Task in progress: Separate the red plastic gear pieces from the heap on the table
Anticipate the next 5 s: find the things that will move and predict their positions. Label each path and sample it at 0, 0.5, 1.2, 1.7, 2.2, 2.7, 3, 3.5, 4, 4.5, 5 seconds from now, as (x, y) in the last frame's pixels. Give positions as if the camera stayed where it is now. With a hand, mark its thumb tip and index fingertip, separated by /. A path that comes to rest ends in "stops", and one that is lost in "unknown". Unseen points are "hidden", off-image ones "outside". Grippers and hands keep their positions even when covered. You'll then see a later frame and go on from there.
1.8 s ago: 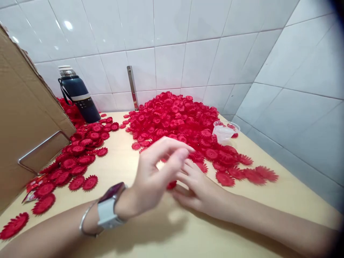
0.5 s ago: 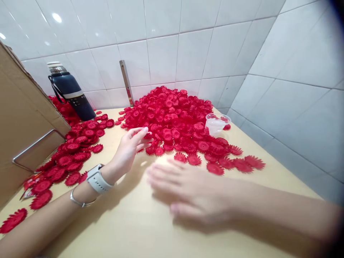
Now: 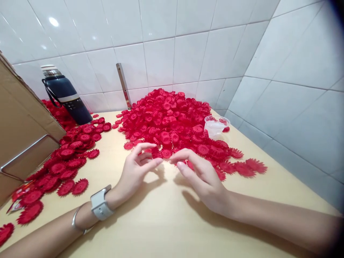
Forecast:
stack of red gear pieces: hidden (168, 168) (166, 169) (163, 163) (156, 158) (164, 163) (166, 165) (166, 166) (163, 170) (156, 164) (167, 171)
left hand: (162, 159)/(157, 149) (175, 180)/(172, 164) (173, 181)/(170, 166) (161, 163)/(165, 161) (154, 156)/(154, 151) (165, 169)/(169, 158) (166, 173)/(171, 159) (170, 174)/(171, 162) (160, 164)/(158, 158) (153, 160)/(150, 159) (170, 176)/(173, 170)
right hand: (178, 164)/(169, 164) (170, 165)/(172, 175) (168, 169)/(172, 175) (172, 166)/(179, 169) (177, 164)/(181, 169) (168, 166)/(167, 169) (169, 162)/(171, 170) (168, 166)/(170, 171) (175, 180)/(178, 179) (175, 186)/(181, 184) (171, 165)/(176, 174)

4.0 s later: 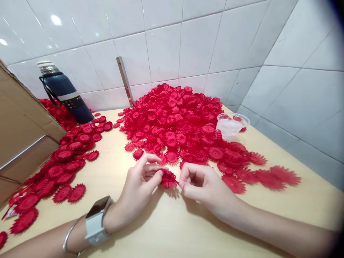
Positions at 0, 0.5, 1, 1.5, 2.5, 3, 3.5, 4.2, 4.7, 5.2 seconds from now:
stack of red gear pieces: (168, 179) (159, 171) (172, 182) (173, 183) (161, 182) (158, 182) (155, 167) (171, 176) (171, 178) (174, 180)
red gear piece: hidden hidden hidden hidden (179, 179) (177, 183) (170, 166) hidden hidden hidden
left hand: (164, 172)/(162, 164) (156, 166)/(153, 165) (176, 188)/(180, 180) (172, 179)/(180, 178) (173, 182)/(179, 180) (173, 181)/(177, 186) (164, 168)/(166, 160) (177, 187)/(178, 166) (177, 189)/(178, 169) (180, 192)/(181, 176)
right hand: (182, 193)/(185, 193) (182, 201)/(190, 200) (177, 175)/(184, 187) (176, 176)/(172, 166) (174, 176)/(185, 196) (174, 180)/(185, 203) (179, 172)/(194, 188) (173, 174)/(178, 185) (171, 176)/(178, 187) (177, 188)/(182, 189)

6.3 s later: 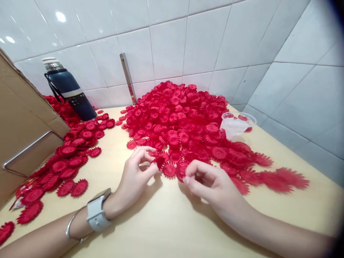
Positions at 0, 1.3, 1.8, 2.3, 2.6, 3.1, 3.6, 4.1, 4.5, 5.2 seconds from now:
stack of red gear pieces: (158, 160) (155, 179) (159, 185) (148, 172) (152, 174) (173, 171) (175, 180) (175, 181) (170, 174) (171, 172)
red gear piece: hidden (184, 184) (184, 189) (183, 169) hidden hidden hidden hidden hidden hidden
left hand: (156, 164)/(152, 167) (175, 182)/(176, 179) (179, 189)/(178, 190) (156, 156)/(154, 166) (152, 153)/(163, 158) (176, 184)/(169, 163) (180, 194)/(178, 175) (180, 193)/(181, 175) (163, 169)/(164, 165) (176, 184)/(177, 166)
right hand: (183, 184)/(191, 188) (177, 174)/(183, 193) (175, 177)/(188, 194) (185, 162)/(203, 185) (180, 172)/(193, 191) (177, 186)/(179, 194) (175, 180)/(181, 190) (176, 186)/(181, 191) (185, 189)/(187, 189) (174, 177)/(175, 182)

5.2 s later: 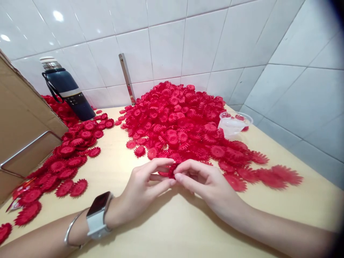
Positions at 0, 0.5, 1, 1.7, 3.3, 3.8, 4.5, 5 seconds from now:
stack of red gear pieces: (171, 171) (172, 170) (175, 173) (175, 176) (177, 170) (178, 168) (180, 170) (177, 179)
small stack of red gear pieces: hidden hidden hidden hidden (165, 183) (166, 192) stops
left hand: (176, 182)/(176, 165) (173, 178)/(175, 164) (175, 182)/(177, 166) (175, 184)/(178, 170) (174, 184)/(177, 181) unknown
right hand: (174, 175)/(175, 180) (173, 175)/(178, 180) (176, 172)/(179, 183) (176, 173)/(180, 184) (175, 177)/(182, 184) (180, 178)/(186, 180) (183, 170)/(189, 184) (176, 177)/(184, 185)

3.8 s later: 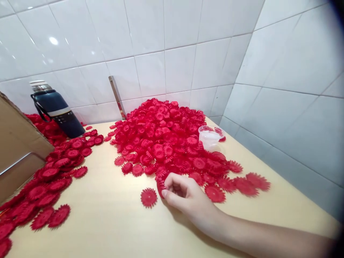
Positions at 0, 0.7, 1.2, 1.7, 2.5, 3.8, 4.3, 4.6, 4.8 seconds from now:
stack of red gear pieces: (161, 186) (162, 188) (160, 197) (161, 199) (159, 201) (160, 197) (166, 183) hidden hidden
small stack of red gear pieces: (149, 198) (149, 198) (149, 198) (149, 198) (149, 198) (149, 198) (149, 198) (147, 208) (150, 214)
right hand: (162, 195)/(168, 197) (164, 188)/(170, 202) (157, 196)/(166, 202) (165, 212)/(170, 209) (156, 201)/(168, 206) (172, 200)/(177, 202) (169, 185)/(177, 193) (160, 203)/(165, 214) (162, 190)/(164, 185)

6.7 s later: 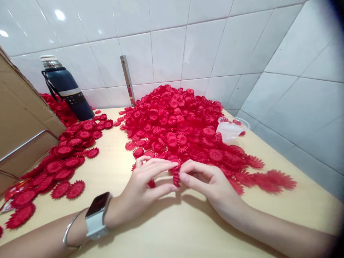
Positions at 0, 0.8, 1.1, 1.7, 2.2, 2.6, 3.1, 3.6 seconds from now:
small stack of red gear pieces: (176, 176) (176, 177) (176, 178) (174, 176) (174, 182) (171, 180) (158, 169) (162, 166)
right hand: (178, 176)/(180, 183) (178, 175)/(180, 183) (176, 175)/(181, 184) (180, 177)/(183, 183) (181, 188)/(184, 196) (182, 184)/(185, 191) (186, 180)/(190, 186) (183, 171)/(186, 181)

